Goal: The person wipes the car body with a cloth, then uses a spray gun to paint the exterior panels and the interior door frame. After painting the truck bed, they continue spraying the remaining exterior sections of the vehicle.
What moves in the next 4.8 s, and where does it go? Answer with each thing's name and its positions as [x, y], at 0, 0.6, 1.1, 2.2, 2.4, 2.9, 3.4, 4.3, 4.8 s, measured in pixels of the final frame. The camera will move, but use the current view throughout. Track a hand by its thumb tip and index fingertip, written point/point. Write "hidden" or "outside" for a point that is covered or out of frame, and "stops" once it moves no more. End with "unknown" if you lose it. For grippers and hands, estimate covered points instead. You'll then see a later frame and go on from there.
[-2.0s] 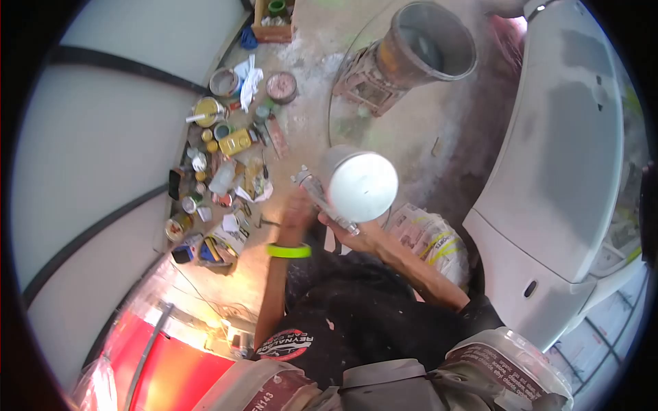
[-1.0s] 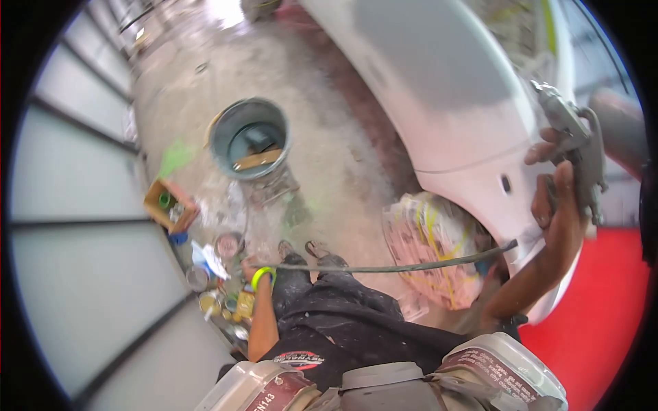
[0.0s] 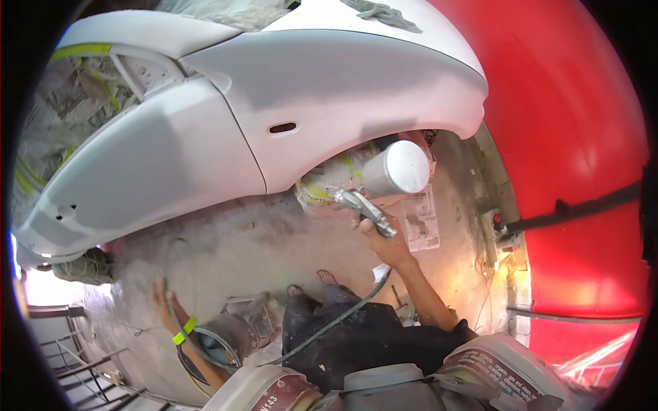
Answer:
silver spray gun with cup: [376, 197] [439, 235] [432, 192] [441, 177] [472, 194] [482, 225] [511, 236] [511, 240] [498, 239]
dark air hose: [319, 331] [362, 272] [385, 230] [376, 247] [369, 248] [393, 259] [428, 253] [439, 270] [447, 277]
grey wiping cloth: [382, 14] [382, 14] [382, 12] hidden hidden outside stops
left hand: [170, 294]/[162, 284] [303, 112]/[301, 85] [392, 17]/[389, 9] [342, 248]/[333, 236] [315, 276]/[308, 269] [303, 270]/[295, 260] [338, 267]/[329, 256] [359, 269]/[352, 257] [458, 258]/[458, 261]
right hand: [359, 222]/[356, 212] [416, 242]/[419, 240] [418, 202]/[419, 201] [424, 190]/[421, 193] [454, 194]/[446, 202] [471, 223]/[462, 229] [502, 231]/[493, 237] [501, 236]/[493, 244] [487, 236]/[479, 239]

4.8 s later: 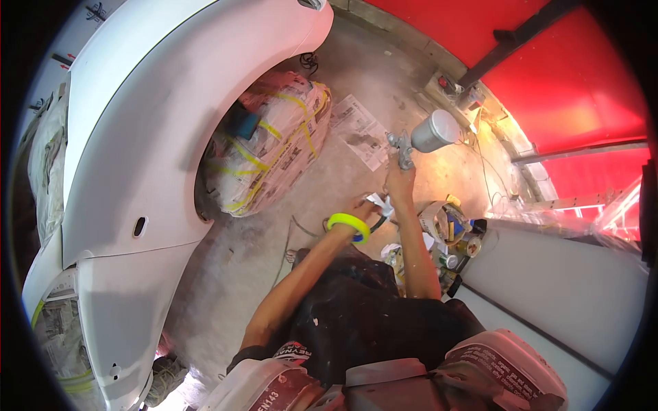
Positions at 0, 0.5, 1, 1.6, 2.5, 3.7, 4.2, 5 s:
silver spray gun with cup: [413, 144] [400, 139] [366, 150] [192, 133] outside [37, 151] [85, 182] outside
dark air hose: [370, 229] [369, 234] [342, 250] [281, 287] [318, 255] [254, 278] [258, 290] [317, 199]
left hand: [372, 198]/[378, 198] [373, 208]/[375, 206] [351, 217]/[355, 217] [307, 247]/[316, 253] [259, 260]/[268, 274] [250, 280]/[258, 285] [240, 284]/[245, 287] [262, 251]/[268, 261]
right hand: [393, 152]/[388, 158] [383, 151]/[376, 162] [348, 166]/[340, 174] [220, 199]/[227, 192] outside [44, 164]/[69, 166] [94, 219]/[124, 203] outside/[340, 8]

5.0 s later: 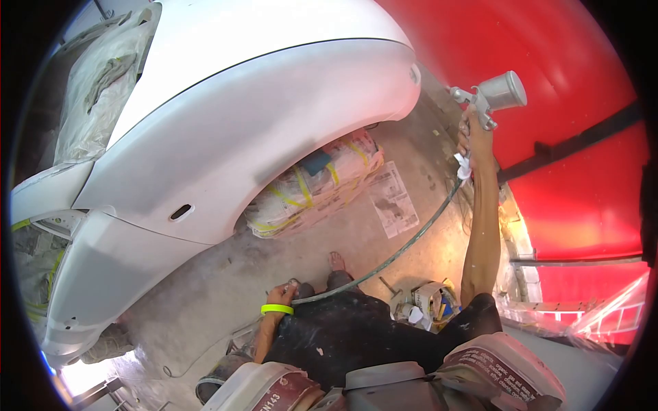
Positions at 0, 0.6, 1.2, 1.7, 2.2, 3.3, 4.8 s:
silver spray gun with cup: [485, 102] [335, 172] [103, 269] [235, 249] [441, 190] [416, 196] [274, 266]
dark air hose: [386, 264] [312, 319] [261, 343] [286, 332] [335, 309] [342, 298] [245, 331]
left hand: [294, 285]/[295, 295] [261, 306]/[260, 313] [252, 325]/[251, 330] [254, 310]/[252, 316] [269, 304]/[267, 312] [280, 300]/[278, 307] [217, 312]/[218, 316]
right hand: [471, 106]/[467, 120] [312, 209]/[317, 211] [111, 304]/[121, 293] [223, 281]/[232, 266] [409, 195]/[405, 202] [393, 207]/[393, 206] [257, 283]/[264, 280]

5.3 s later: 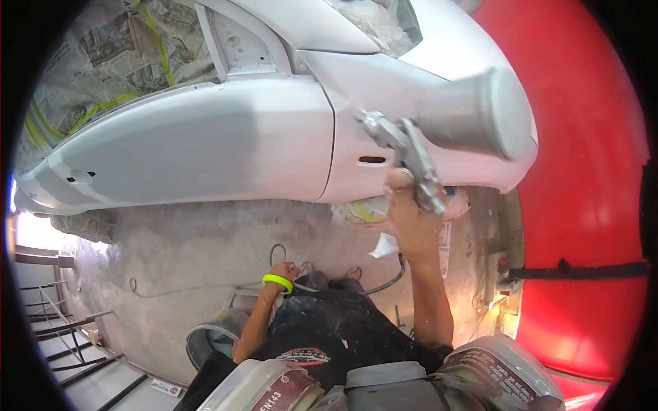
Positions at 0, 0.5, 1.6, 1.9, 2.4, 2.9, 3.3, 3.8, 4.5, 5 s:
silver spray gun with cup: [424, 139] [442, 103] [301, 65] [316, 186] [274, 224] [186, 214] [157, 214] [132, 231] [100, 237] [108, 243]
dark air hose: [355, 294] [357, 295] [325, 289] [347, 294] [345, 278] [182, 242] [141, 229] [111, 193] [110, 194] [123, 200]
left hand: [301, 268]/[293, 274] [300, 272]/[294, 276] [282, 272]/[279, 277] [288, 277]/[282, 280] [296, 277]/[289, 280] [209, 260]/[210, 262] [107, 210]/[106, 208] [60, 146]/[58, 139] [80, 131]/[91, 121] [101, 108]/[114, 113]
right hand: [391, 171]/[392, 176] [420, 134]/[402, 142] [266, 129]/[267, 117] [307, 216]/[307, 211] [277, 252]/[280, 242] [187, 241]/[195, 240] [158, 237]/[161, 233] [134, 246]/[134, 238] [98, 252]/[105, 245] [107, 260]/[115, 252]

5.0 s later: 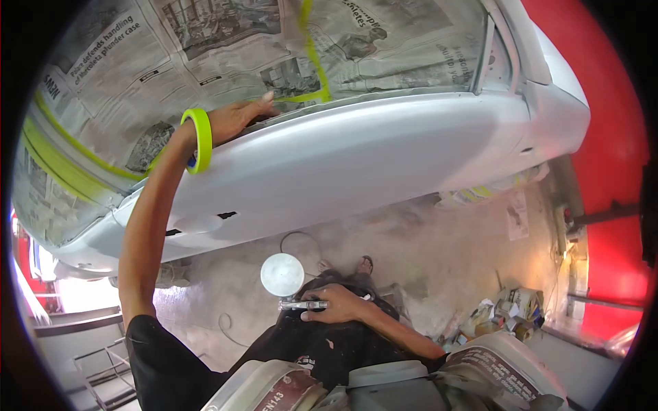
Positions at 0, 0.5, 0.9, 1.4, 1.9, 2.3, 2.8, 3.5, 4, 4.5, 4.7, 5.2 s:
silver spray gun with cup: [293, 296] [312, 281] [315, 260] [316, 257] [313, 257] [308, 256] [321, 257] [318, 254] [320, 253] [323, 262] [330, 253] [333, 252]
dark air hose: [303, 234] [358, 254] [364, 274] [362, 276] [364, 278] [357, 272] [361, 282] [298, 237] [357, 268] [367, 255] [376, 248] [392, 236]
thin metal latch rod: hidden hidden hidden [275, 96] [283, 97] [265, 100] [253, 67] [230, 66] [256, 77] [293, 94] [304, 88] [336, 73]
left hand: [273, 104]/[270, 117] [249, 137]/[243, 143] [294, 143]/[296, 143] [322, 61]/[320, 71] [352, 54]/[350, 68] [346, 43]/[347, 59] [291, 23]/[315, 28] [257, 12]/[279, 27] [322, 23]/[322, 41] [324, 73]/[318, 71] [320, 112]/[333, 87] [322, 139]/[320, 148]
right hand: [306, 318]/[305, 303] [320, 298]/[320, 282] [313, 277]/[319, 264] [311, 274]/[321, 262] [307, 276]/[317, 264] [302, 276]/[310, 264] [314, 278]/[324, 265] [311, 275]/[319, 261] [314, 273]/[322, 262] [321, 275]/[331, 266] [329, 267]/[337, 260] [341, 264]/[344, 254]

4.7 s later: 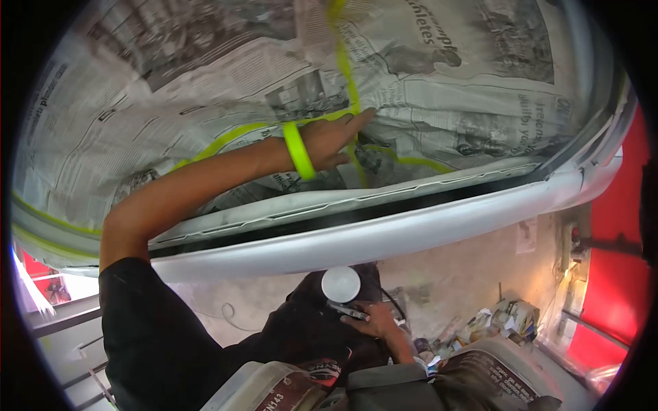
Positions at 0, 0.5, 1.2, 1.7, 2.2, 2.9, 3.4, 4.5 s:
silver spray gun with cup: [344, 302] [348, 300] [349, 302] hidden hidden [348, 298] [337, 298] [348, 330]
dark air hose: [393, 301] [410, 288] [410, 289] hidden hidden [412, 290] [398, 290] [403, 318]
thin metal latch rod: [331, 136] [386, 129] [386, 129] [386, 129] [386, 129] [403, 134] [410, 144] hidden
white and grey car door: [355, 236] [355, 236] [355, 236] [355, 236] [355, 236] [355, 236] [398, 221] [392, 267]
left hand: [347, 150]/[367, 117] [349, 195]/[344, 199] [323, 189]/[337, 176] [348, 174]/[348, 163] [345, 191]/[334, 195] [390, 138]/[384, 151] [402, 149]/[400, 157] [367, 220]/[349, 210]

